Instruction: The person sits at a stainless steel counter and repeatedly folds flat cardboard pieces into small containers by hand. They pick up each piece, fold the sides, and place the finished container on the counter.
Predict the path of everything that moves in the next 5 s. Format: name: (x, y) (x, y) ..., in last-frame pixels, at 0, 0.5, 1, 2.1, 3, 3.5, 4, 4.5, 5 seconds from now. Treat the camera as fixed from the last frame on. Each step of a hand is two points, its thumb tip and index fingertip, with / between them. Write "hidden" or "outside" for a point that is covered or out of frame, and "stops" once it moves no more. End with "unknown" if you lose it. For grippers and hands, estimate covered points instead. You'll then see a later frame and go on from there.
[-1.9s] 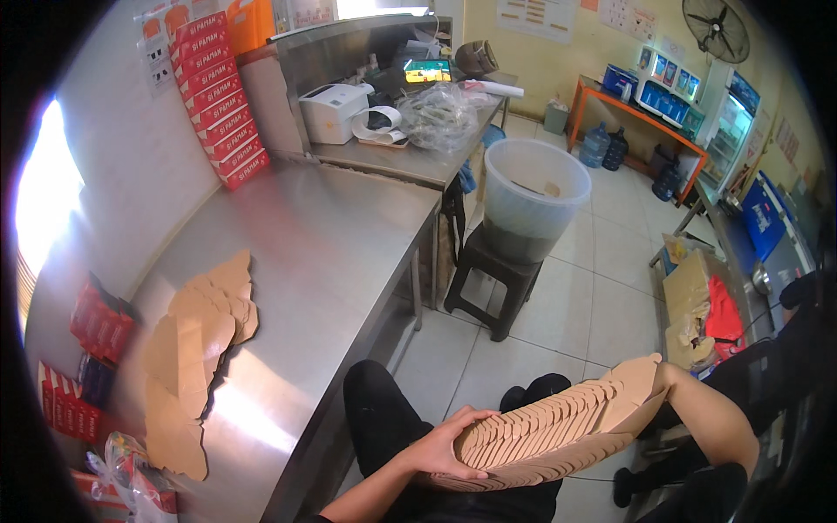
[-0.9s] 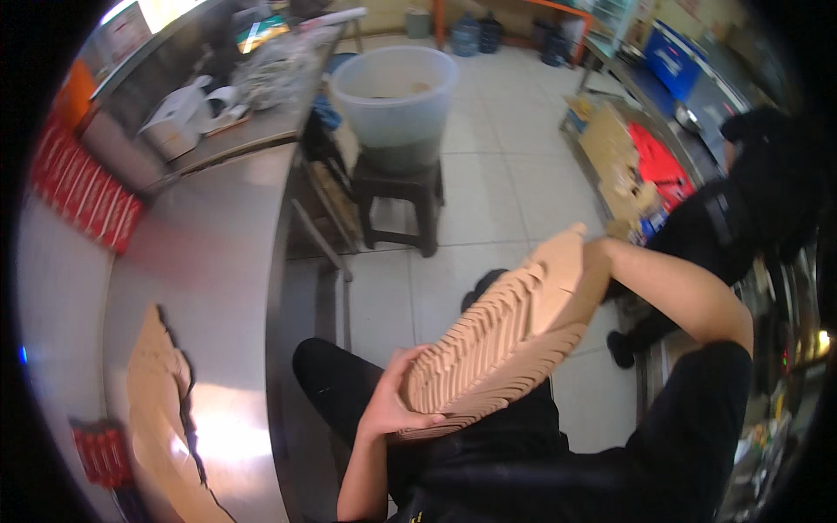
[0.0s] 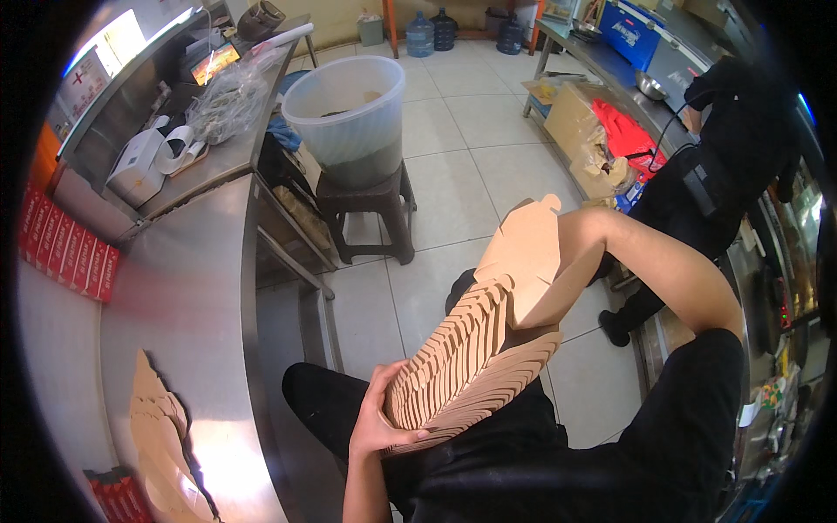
stack of nested cardboard containers: (464, 366) (475, 360) (473, 358) (365, 299) (102, 275) stops
brown cardboard container: (536, 261) (536, 285) hidden hidden hidden hidden hidden hidden hidden
brown foldable cardboard piece: hidden hidden hidden hidden hidden (170, 488) (164, 481) (136, 492) (334, 344)
left hand: (430, 432)/(407, 362) (431, 435)/(407, 364) (435, 433)/(410, 365) (380, 405)/(304, 350) (133, 284)/(97, 313) (181, 421)/(158, 422) (144, 442)/(147, 449) unknown
right hand: (533, 296)/(511, 276) (515, 338)/(502, 319) (510, 348)/(489, 330) (547, 175)/(540, 178) (427, 370)/(425, 364) (427, 373)/(425, 365) (428, 371)/(425, 364) (430, 373)/(426, 366) (476, 278)/(479, 264)

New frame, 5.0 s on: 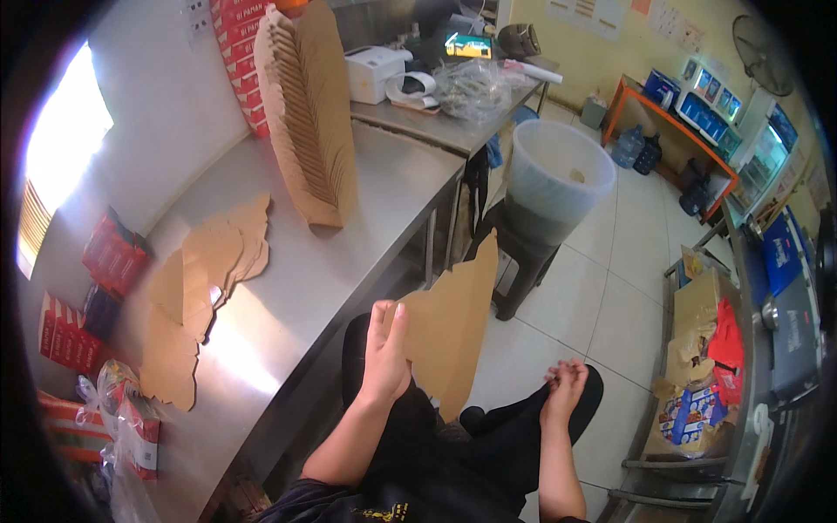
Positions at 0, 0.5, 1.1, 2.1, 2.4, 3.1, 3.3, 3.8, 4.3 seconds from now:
brown foldable cardboard piece: (451, 327) (474, 360) (486, 365) (518, 398) (500, 373) (471, 360) (464, 344) (476, 384) (460, 351)
left hand: (401, 308)/(402, 310) (441, 337)/(445, 341) (443, 325)/(427, 290) (495, 354)/(492, 347) (481, 349)/(480, 341) (439, 333)/(436, 329) (427, 326)/(423, 319) (470, 381)/(473, 362) (432, 337)/(421, 321)
right hand: (559, 366)/(567, 358) (466, 369)/(509, 312) (535, 364)/(538, 345) (498, 352)/(503, 343) (490, 355)/(485, 340) (474, 385)/(479, 365) (481, 375)/(484, 380) (479, 377)/(483, 368) (476, 383)/(479, 382)

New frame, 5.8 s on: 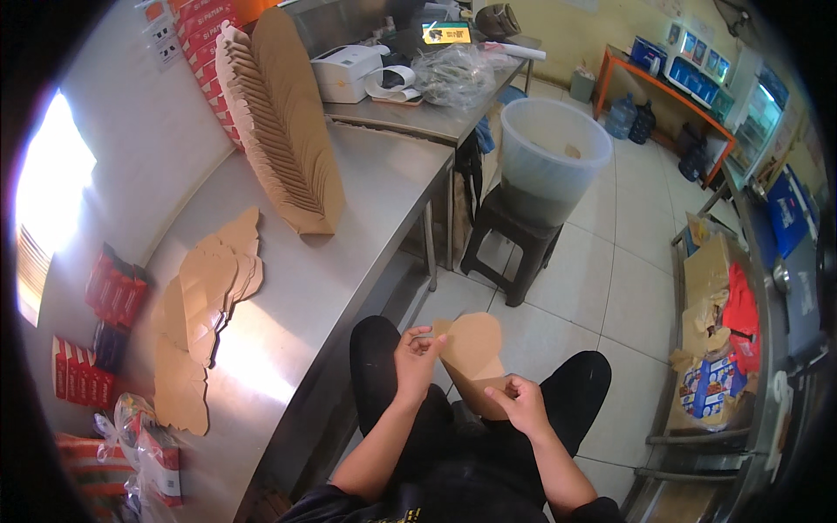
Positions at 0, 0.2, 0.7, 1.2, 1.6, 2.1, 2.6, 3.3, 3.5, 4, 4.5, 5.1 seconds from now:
brown foldable cardboard piece: (475, 360) (484, 377) (487, 375) (487, 323) (492, 337) (471, 365) (475, 368) (474, 370) (479, 375) (478, 358) (479, 350) (481, 346)
left hand: (447, 340)/(436, 330) (480, 375)/(476, 352) (480, 365)/(476, 358) (447, 341)/(446, 343) (475, 365)/(461, 350) (471, 355)/(476, 351) (470, 354)/(481, 353) (468, 353)/(482, 359) (473, 360)/(486, 363) (454, 342)/(473, 340) (474, 357)/(479, 352) (476, 353)/(484, 353)
right hand: (489, 391)/(496, 385) (494, 380)/(500, 377) (490, 370)/(499, 364) (503, 354)/(527, 329) (522, 330)/(531, 323) (492, 355)/(501, 354) (491, 353)/(507, 344) (497, 358)/(499, 356) (502, 363)/(507, 354) (478, 398)/(484, 377) (491, 369)/(496, 370) (497, 371)/(507, 365)

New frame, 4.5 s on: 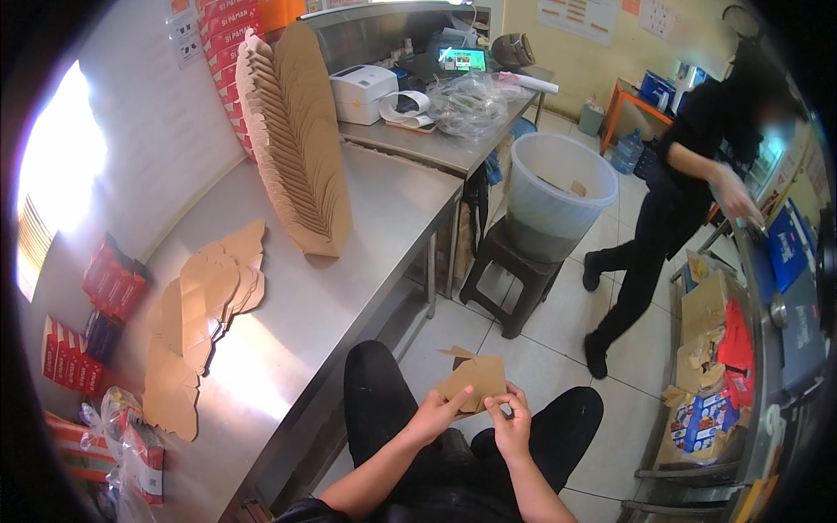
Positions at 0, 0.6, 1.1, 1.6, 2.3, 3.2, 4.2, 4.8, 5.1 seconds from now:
brown foldable cardboard piece: (475, 382) (477, 378) (466, 396) (478, 403) (467, 401) (463, 389) (462, 414) (461, 414) (457, 419)
left hand: (469, 388)/(474, 383) (471, 385)/(479, 385) (462, 405)/(475, 397) (479, 432)/(483, 425) (460, 388)/(468, 384) (459, 394)/(471, 386) (451, 397)/(465, 400) (448, 385)/(464, 396) (446, 384)/(462, 398)
right hand: (485, 401)/(490, 402) (491, 403)/(501, 398) (480, 418)/(490, 392) (505, 390)/(504, 368) (473, 421)/(475, 412) (486, 405)/(499, 385) (479, 400)/(485, 391) (478, 394)/(482, 393) (465, 405)/(473, 399)

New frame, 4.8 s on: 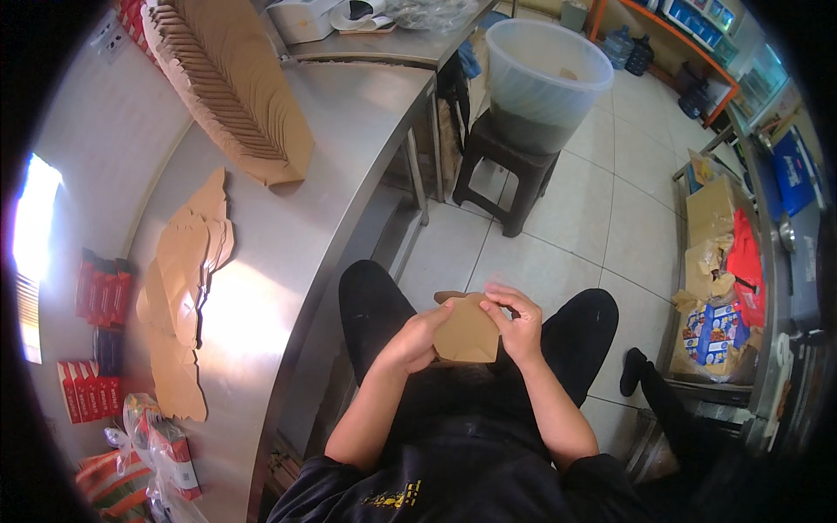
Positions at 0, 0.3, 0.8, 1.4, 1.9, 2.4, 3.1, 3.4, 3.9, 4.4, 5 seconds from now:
stack of nested cardboard containers: (232, 85) (232, 85) (232, 85) (232, 85) (232, 85) (232, 85) (232, 85) (232, 85) (232, 85) (225, 76) (496, 261)
brown foldable cardboard piece: (466, 331) (462, 337) (462, 330) (464, 331) (460, 341) (454, 353) (481, 290) (481, 293) (512, 309) (509, 296) (605, 270)
left hand: (447, 300)/(466, 309) (445, 299)/(465, 312) (466, 324)/(461, 307) (469, 325)/(465, 313) (466, 330)/(466, 322) (478, 359)/(482, 353) (468, 322)/(447, 319) (468, 323)/(464, 305) (480, 351)/(488, 324) (249, 84)/(178, 106) (468, 354)/(429, 264)
right hand: (482, 306)/(486, 304) (469, 321)/(476, 312) (471, 309)/(479, 296) (481, 306)/(482, 299) (484, 322)/(480, 318) (486, 363)/(488, 334) (500, 303)/(494, 271) (496, 300)/(497, 288) (522, 295)/(510, 288) (508, 304)/(509, 290) (610, 279)/(612, 272)

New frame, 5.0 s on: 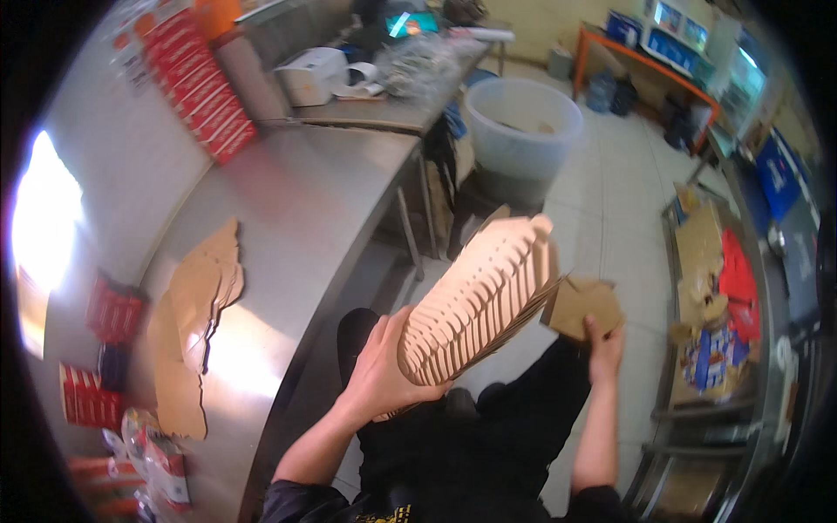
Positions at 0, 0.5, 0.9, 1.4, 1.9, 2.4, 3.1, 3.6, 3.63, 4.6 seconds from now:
stack of nested cardboard containers: (473, 303) (508, 357) (507, 356) (510, 359) (499, 355) (497, 355) (510, 373) (509, 369) (509, 370) (343, 180)
brown foldable cardboard piece: (583, 309) (612, 283) (579, 286) (587, 288) (582, 279) (564, 294) hidden hidden hidden hidden
left hand: (446, 383)/(412, 304) (451, 413)/(437, 344) (450, 417)/(434, 345) (454, 418)/(438, 348) (449, 415)/(431, 344) (446, 416)/(429, 343) (444, 424)/(436, 356) (448, 422)/(440, 352) (448, 422)/(440, 352) (369, 303)/(297, 240)
right hand: (587, 316)/(591, 311) (620, 288)/(636, 291) (590, 278)/(595, 309) (600, 289)/(615, 315) (591, 276)/(580, 292) (574, 312)/(555, 319) (548, 364)/(535, 351) (553, 380)/(538, 364) (554, 379)/(539, 363) (534, 327)/(535, 323)

